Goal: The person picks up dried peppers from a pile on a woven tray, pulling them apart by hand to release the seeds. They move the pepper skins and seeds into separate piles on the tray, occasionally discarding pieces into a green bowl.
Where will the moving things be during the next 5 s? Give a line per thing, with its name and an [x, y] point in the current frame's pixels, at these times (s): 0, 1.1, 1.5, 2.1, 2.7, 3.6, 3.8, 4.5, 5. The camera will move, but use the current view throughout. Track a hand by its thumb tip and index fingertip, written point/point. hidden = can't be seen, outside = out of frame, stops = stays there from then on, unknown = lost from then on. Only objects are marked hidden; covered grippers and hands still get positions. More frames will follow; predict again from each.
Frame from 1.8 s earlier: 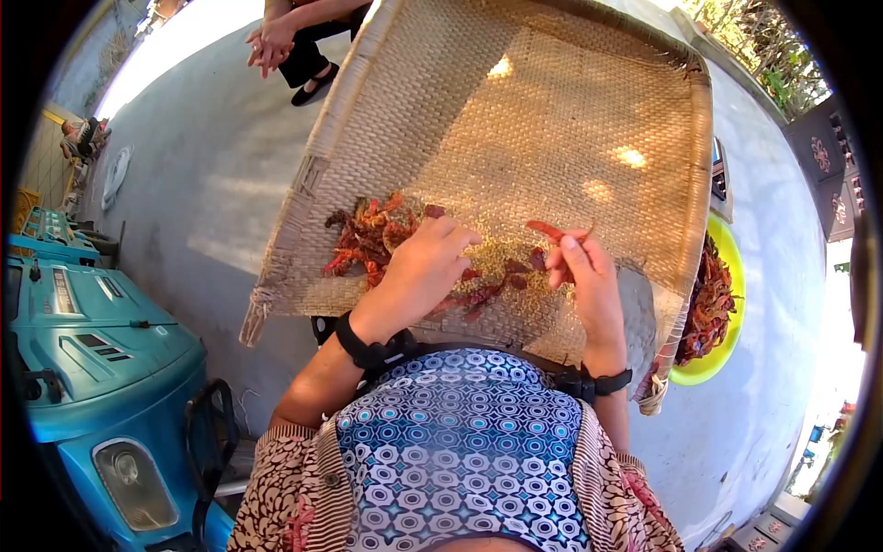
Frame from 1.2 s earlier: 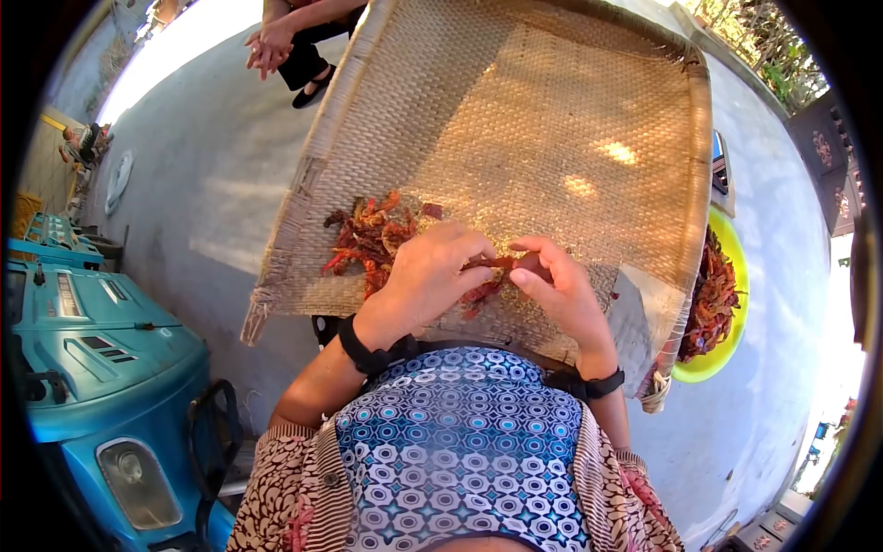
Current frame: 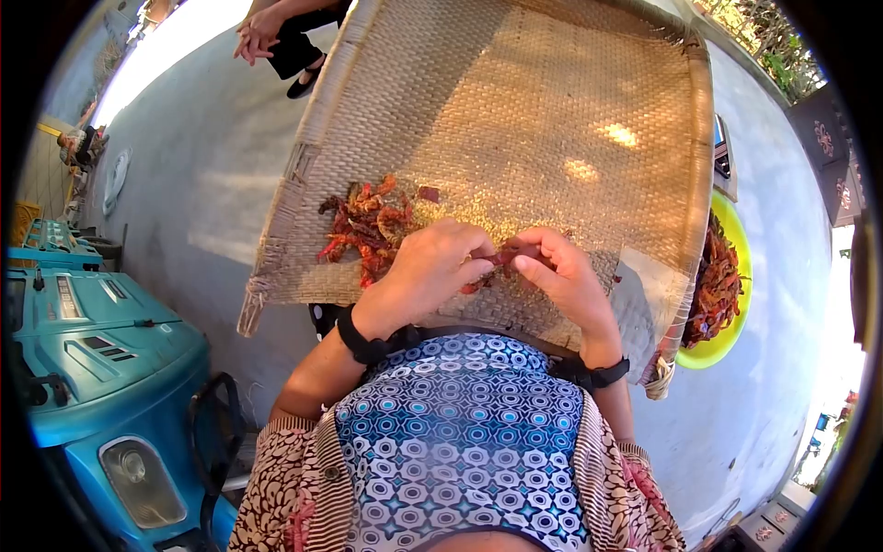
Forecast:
dark brown dried pepper: hidden hidden hidden [444, 265] [494, 248] [701, 228] hidden hidden hidden
small red dried pepper: hidden hidden hidden hidden hidden hidden hidden [492, 263] [517, 247]
left hand: [489, 270]/[482, 254] [476, 258]/[473, 244] [478, 264]/[477, 246] [434, 281]/[446, 251] [480, 256]/[486, 228] [473, 258]/[474, 248] [485, 259]/[483, 251] [489, 274]/[489, 258] [507, 250]/[504, 238]
right hand: [521, 253]/[513, 244] [514, 253]/[512, 256] [516, 247]/[510, 243] [684, 243]/[671, 225] [514, 249]/[514, 243] [694, 245]/[688, 233] [641, 239]/[627, 225] [718, 252]/[703, 235] [517, 253]/[514, 254]

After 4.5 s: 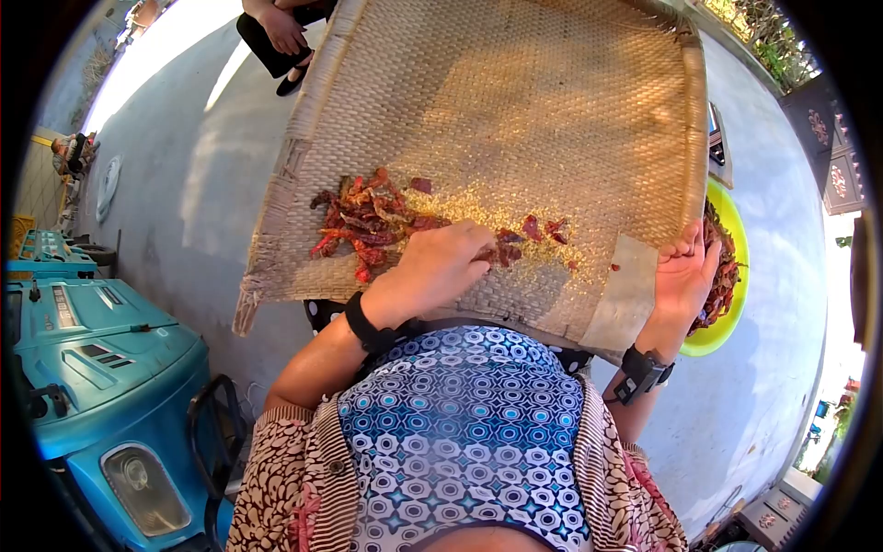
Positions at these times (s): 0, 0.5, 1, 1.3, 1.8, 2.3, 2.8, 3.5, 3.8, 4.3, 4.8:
pile of dried red peppers: [363, 217] [363, 217] [363, 217] [363, 217] [366, 216] [484, 227] [500, 211] stops
small red dried pepper: [488, 254] [513, 236] [677, 211] hidden hidden hidden hidden hidden hidden hidden hidden
brownish dried pepper: hidden hidden hidden hidden hidden hidden [517, 214] [572, 201] hidden hidden hidden
left hand: [486, 265]/[485, 248] [503, 240]/[500, 228] [474, 217]/[470, 206] [480, 217]/[478, 203] [348, 243]/[332, 178] [476, 228]/[497, 197] [510, 214]/[514, 199] [496, 207]/[499, 204] [493, 199]/[485, 197] [481, 181]/[477, 175] [433, 179]/[429, 165]
right hand: [716, 239]/[701, 221] [514, 243]/[510, 244] [678, 226]/[673, 220] [701, 233]/[697, 226] [728, 250]/[720, 229] [585, 208]/[575, 201] [522, 228]/[524, 218] [590, 217]/[584, 218] [687, 221]/[667, 210] [571, 213]/[570, 212] [684, 221]/[668, 206]

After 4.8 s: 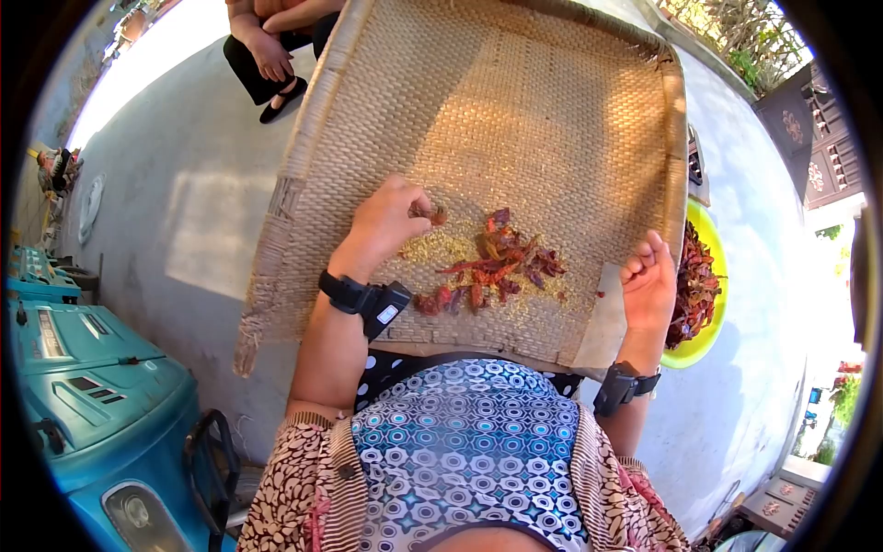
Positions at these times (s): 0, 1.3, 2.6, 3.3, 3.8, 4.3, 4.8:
orange-red dried pepper: hidden hidden hidden [482, 277] [507, 271] hidden hidden
slender red dried pepper: hidden hidden hidden hidden hidden [486, 261] [513, 261]
left hand: [427, 218]/[423, 204] [489, 259]/[489, 253] [498, 263]/[498, 262] [470, 296]/[483, 277] [490, 274]/[492, 268] [472, 267]/[467, 256] [493, 263]/[494, 257]
right hand: [666, 247]/[650, 234] [525, 262]/[523, 251] [508, 276]/[509, 272] [688, 268]/[679, 258] [520, 271]/[519, 258] [698, 260]/[681, 240] [533, 261]/[527, 261]

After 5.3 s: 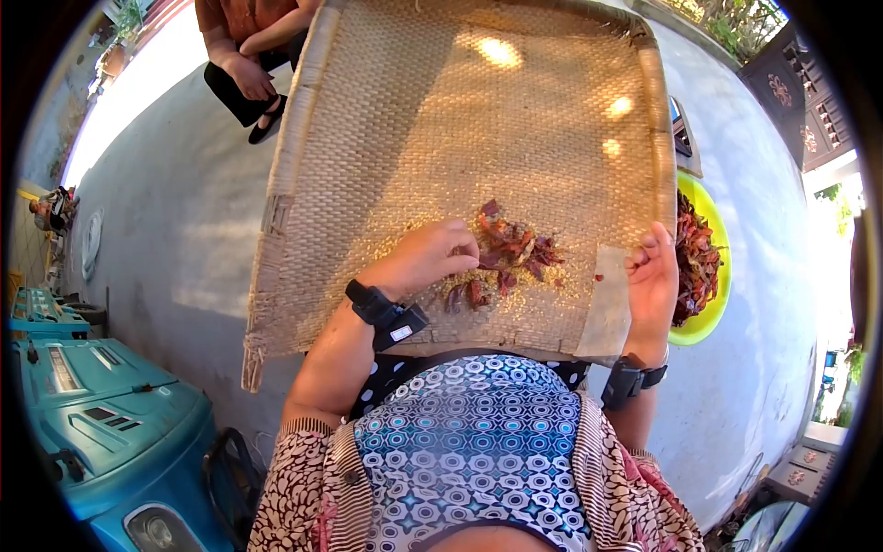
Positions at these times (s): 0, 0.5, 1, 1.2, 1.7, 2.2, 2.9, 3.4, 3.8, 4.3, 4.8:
left hand: [474, 265]/[470, 260] [478, 286]/[485, 273] [486, 270]/[486, 267] [484, 275]/[485, 271] [480, 266]/[497, 243] [474, 236]/[478, 232] [484, 262]/[493, 252] [485, 261]/[492, 252] [488, 279]/[495, 269] [488, 255]/[489, 250] [483, 269]/[486, 260]
right hand: [666, 237]/[654, 227] [557, 246]/[551, 248] [549, 261]/[541, 255] [503, 279]/[503, 273] [680, 244]/[674, 231] [522, 272]/[519, 253] [673, 229]/[666, 223] [521, 285]/[530, 281] [518, 283]/[520, 279] [580, 259]/[579, 252] [549, 262]/[550, 242]

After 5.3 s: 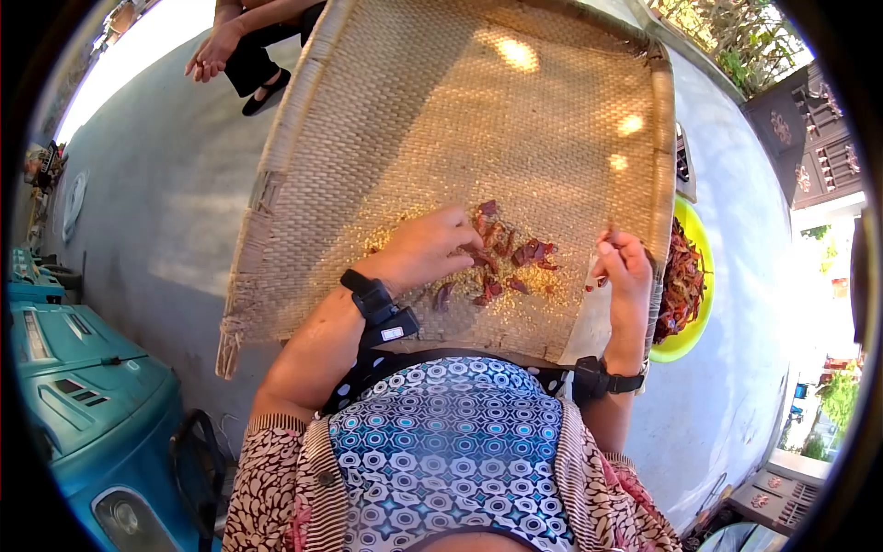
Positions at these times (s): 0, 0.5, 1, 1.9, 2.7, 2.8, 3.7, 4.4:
orange dried pepper piece: hidden [510, 234] [552, 224] hidden hidden hidden hidden hidden
dark red pepper skin: hidden hidden [526, 250] [526, 250] [526, 253] [528, 254] [499, 244] [549, 239]
left hand: [468, 263]/[475, 249] [466, 255]/[466, 248] [472, 247]/[475, 237] [477, 253]/[483, 239] [472, 236]/[473, 224] [470, 233]/[468, 222] [473, 232]/[476, 223] [486, 249]/[490, 230]
right hand: [603, 245]/[601, 239] [513, 242]/[513, 220] [561, 232]/[561, 221] [539, 240]/[541, 230] [540, 260]/[540, 244] [542, 260]/[544, 246] [510, 257]/[511, 230] [549, 254]/[550, 227]

